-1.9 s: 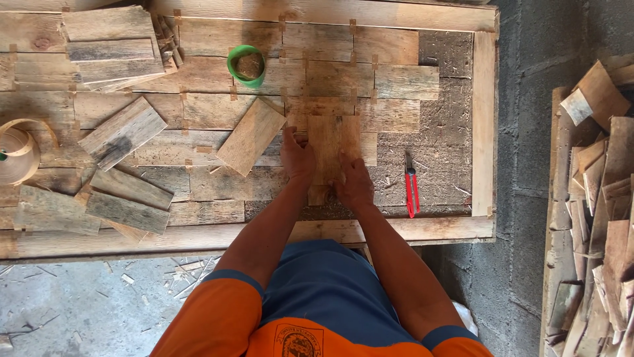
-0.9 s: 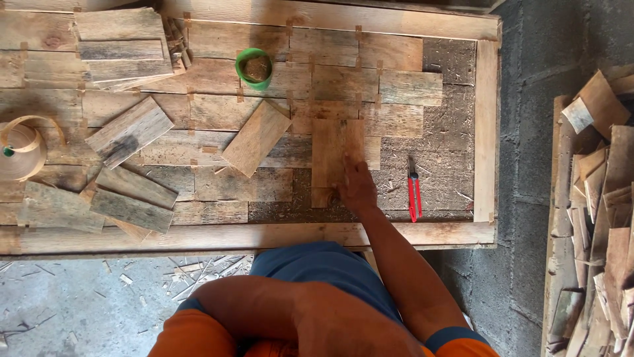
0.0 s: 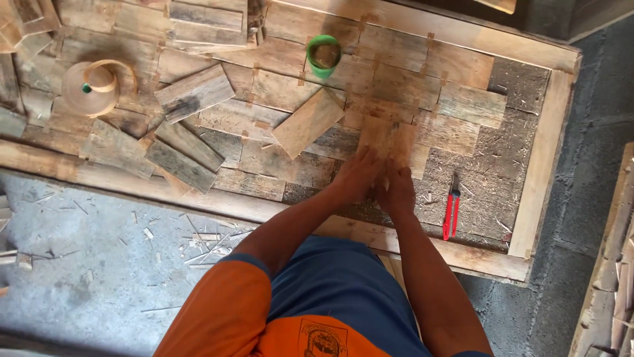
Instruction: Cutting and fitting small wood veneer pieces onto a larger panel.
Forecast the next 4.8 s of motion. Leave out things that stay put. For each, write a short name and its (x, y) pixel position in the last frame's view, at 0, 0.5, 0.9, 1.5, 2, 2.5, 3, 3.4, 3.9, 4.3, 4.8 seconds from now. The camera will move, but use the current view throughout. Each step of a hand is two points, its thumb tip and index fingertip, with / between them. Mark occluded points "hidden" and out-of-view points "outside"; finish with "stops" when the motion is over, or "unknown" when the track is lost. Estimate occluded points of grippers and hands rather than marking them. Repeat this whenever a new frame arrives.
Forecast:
red utility knife: (452, 210) (452, 210) (452, 210) (451, 206) (428, 177) (406, 147) (403, 140) stops
left hand: (369, 187)/(379, 162) (371, 181)/(375, 157) (368, 174)/(373, 155) (367, 171)/(371, 157) (366, 182)/(374, 156) (365, 183)/(388, 138) stops
right hand: (376, 189)/(390, 159) (373, 187)/(390, 159) (389, 181)/(398, 167) (443, 207)/(463, 208) (423, 179)/(423, 178) (398, 155)/(412, 144) (397, 145)/(403, 142) (396, 148)/(403, 143) (395, 149)/(403, 144) (397, 149)/(403, 140) (396, 157)/(401, 144)

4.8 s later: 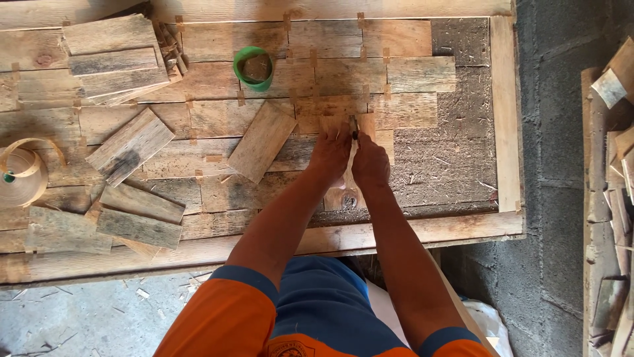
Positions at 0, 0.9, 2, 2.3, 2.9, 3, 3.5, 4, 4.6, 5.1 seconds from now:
red utility knife: (356, 134) (358, 166) (357, 194) (357, 202) (359, 219) (358, 219) (358, 221) (360, 227) (356, 129) (352, 126)
right hand: (361, 148)/(361, 132) (360, 180)/(361, 163) (359, 208)/(362, 188) (361, 217)/(364, 197) (361, 235)/(364, 215) (361, 235)/(364, 216) (360, 238)/(363, 217) (363, 241)/(363, 222) (359, 138)/(360, 125) (357, 137)/(359, 123)

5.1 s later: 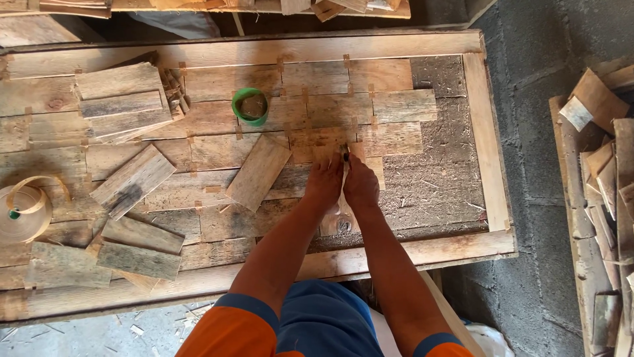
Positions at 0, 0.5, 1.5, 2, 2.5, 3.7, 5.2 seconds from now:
red utility knife: (347, 157) (350, 184) (358, 251) (357, 213) (357, 216) (360, 247) (412, 229)
long narrow reddish veneer strip: (362, 196) (362, 196) (362, 196) (362, 196) (362, 196) (362, 196) (392, 197)
right hand: (352, 166)/(353, 153) (357, 195)/(354, 180) (364, 265)/(364, 245) (360, 226)/(362, 209) (358, 228)/(360, 210) (366, 257)/(364, 243) (393, 231)/(397, 228)

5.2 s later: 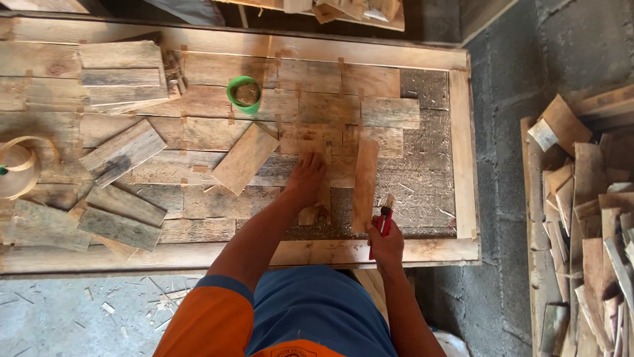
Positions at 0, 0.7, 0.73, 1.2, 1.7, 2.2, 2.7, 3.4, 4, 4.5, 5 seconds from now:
red utility knife: (382, 222) (340, 213) (343, 213) (393, 203) (413, 194) (406, 205) stops
veneer piece with dark knot: (315, 215) (318, 215) (318, 215) (318, 215) (318, 215) (316, 211) (312, 209) (338, 204) (353, 173) stops
long narrow reddish veneer strip: (365, 185) (281, 189) (275, 191) (140, 200) (109, 184) stops
left hand: (313, 192)/(322, 162) (291, 209)/(289, 202) (282, 208)/(280, 201) (163, 207)/(161, 204) (121, 193)/(113, 202) (283, 159)/(292, 150) (309, 146)/(317, 134) (301, 141)/(300, 135) (290, 175)/(285, 171) (287, 176)/(281, 170) (279, 171)/(280, 163)
right hand: (366, 224)/(370, 222) (330, 219)/(333, 215) (335, 216)/(337, 213) (385, 203)/(399, 199) (405, 201)/(428, 191) (334, 200)/(343, 199) (320, 201)/(336, 193) (340, 196)/(345, 193) (336, 190)/(346, 166) stops

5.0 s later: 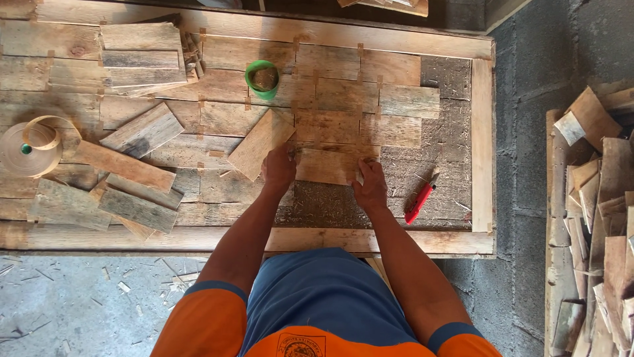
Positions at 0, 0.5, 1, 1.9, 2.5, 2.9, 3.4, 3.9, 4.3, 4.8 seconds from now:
red utility knife: (421, 199) (421, 199) (421, 199) (414, 185) (362, 167) stops
left hand: (293, 159)/(294, 150) (294, 156)/(300, 148) (333, 178)/(337, 171) (345, 173)/(342, 171) (342, 179)/(347, 163) stops
right hand: (350, 182)/(360, 159) (351, 183)/(359, 158) (352, 185)/(359, 159) (406, 190)/(426, 186) (358, 177)/(364, 160) (358, 175)/(360, 161) (359, 175)/(362, 159) (359, 177)/(361, 161) (360, 174)/(360, 157) (359, 182)/(358, 169)

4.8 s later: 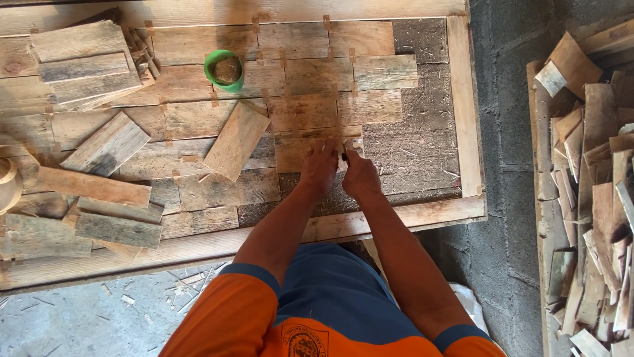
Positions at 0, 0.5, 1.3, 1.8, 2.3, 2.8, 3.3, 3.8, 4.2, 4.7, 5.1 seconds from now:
red utility knife: (345, 156) (345, 172) (350, 167) (344, 152) (344, 156) (348, 180) (353, 157) (345, 149) (345, 147) (348, 173) (352, 179)
right hand: (349, 169)/(347, 156) (350, 183)/(346, 170) (352, 179)/(351, 162) (347, 162)/(346, 147) (349, 170)/(347, 161) (350, 190)/(347, 180) (353, 169)/(355, 153) (347, 161)/(349, 144) (348, 157)/(346, 145) (352, 179)/(347, 170) (358, 195)/(353, 178)

